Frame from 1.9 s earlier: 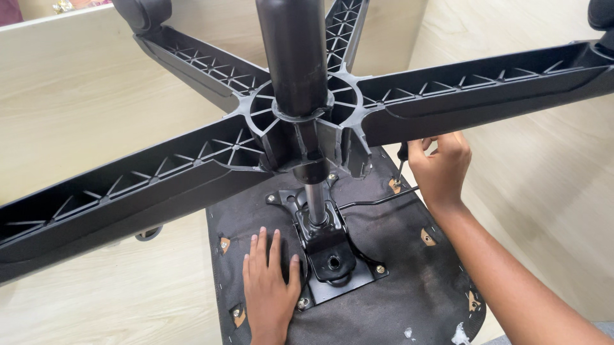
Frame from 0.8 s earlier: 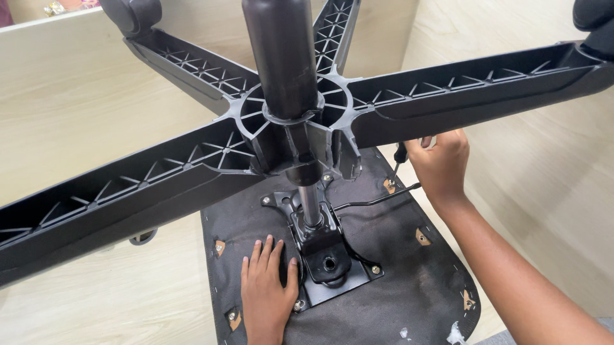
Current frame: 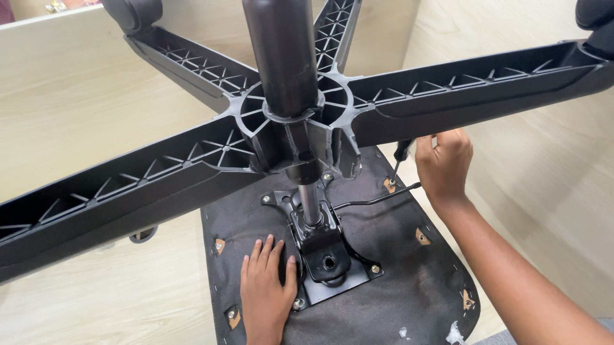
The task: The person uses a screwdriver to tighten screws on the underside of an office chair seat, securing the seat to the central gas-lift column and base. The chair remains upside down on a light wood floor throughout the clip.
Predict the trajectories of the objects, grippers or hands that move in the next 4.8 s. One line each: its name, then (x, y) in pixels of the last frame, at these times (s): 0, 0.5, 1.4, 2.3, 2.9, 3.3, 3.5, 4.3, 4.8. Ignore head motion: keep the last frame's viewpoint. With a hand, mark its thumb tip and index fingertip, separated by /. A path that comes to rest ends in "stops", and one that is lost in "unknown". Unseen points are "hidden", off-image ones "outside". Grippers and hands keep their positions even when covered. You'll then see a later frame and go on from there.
left hand: (290, 259)/(277, 242) (291, 258)/(278, 243) (292, 259)/(278, 243) (272, 259)/(275, 245) (256, 261)/(263, 249) (258, 262)/(266, 253) (259, 264)/(269, 256) stops
right hand: (416, 122)/(419, 136) (418, 125)/(420, 134) (416, 127)/(417, 139) (410, 128)/(415, 140) (414, 129)/(416, 133) (401, 133)/(412, 138) (402, 133)/(410, 135) (410, 130)/(416, 140) (411, 128)/(420, 138)

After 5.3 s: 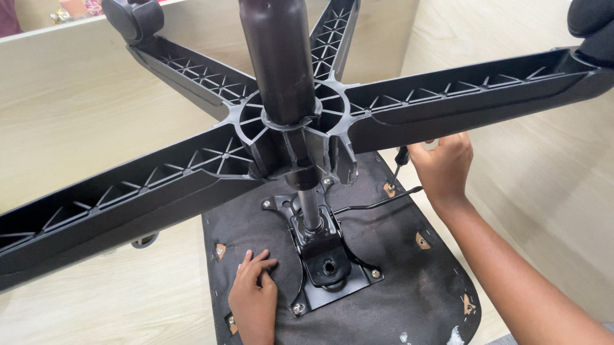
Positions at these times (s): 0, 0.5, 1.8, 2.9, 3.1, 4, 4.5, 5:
right hand: (412, 132)/(420, 139) (413, 130)/(415, 136) (410, 131)/(413, 130) (397, 133)/(405, 135) (406, 130)/(410, 131) (405, 132)/(412, 130) (401, 132)/(408, 141) (411, 132)/(415, 148)

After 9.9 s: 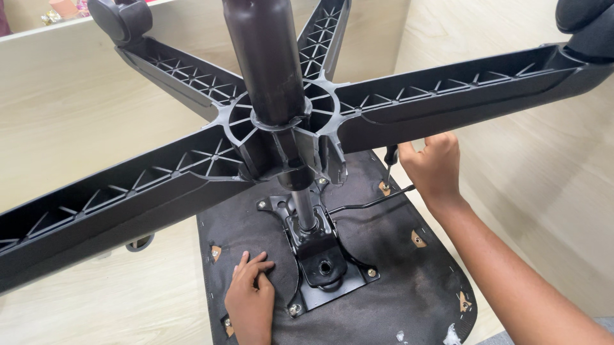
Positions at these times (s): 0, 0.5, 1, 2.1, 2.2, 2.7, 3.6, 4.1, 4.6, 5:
right hand: (399, 130)/(407, 137) (398, 132)/(397, 131) (406, 131)/(404, 131) (412, 130)/(408, 132) (409, 133)/(409, 132) (404, 132)/(405, 131) (403, 133)/(405, 128) (409, 134)/(415, 137) (402, 130)/(411, 140) (408, 131)/(411, 134)

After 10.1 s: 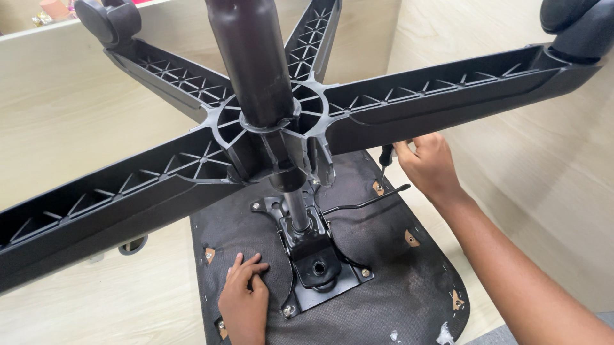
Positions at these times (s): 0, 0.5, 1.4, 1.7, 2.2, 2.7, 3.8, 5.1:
black-handled screwdriver: (386, 157) (380, 159) (374, 177) (375, 191) (392, 212) (370, 255) (420, 239) (472, 249)
small metal screw: hidden hidden (258, 311) (256, 307) (272, 284) (296, 250) (362, 236) (403, 242)
left hand: (252, 273)/(263, 265) (248, 273)/(252, 257) (261, 317)/(243, 312) (259, 314)/(246, 311) (273, 293)/(266, 286) (297, 254)/(293, 249) (273, 280)/(273, 257) (271, 288)/(264, 265)
right hand: (393, 135)/(394, 140) (381, 135)/(382, 141) (405, 132)/(398, 135) (400, 141)/(389, 152) (359, 157)/(362, 167) (299, 252)/(300, 245) (371, 237)/(366, 235) (412, 244)/(408, 241)

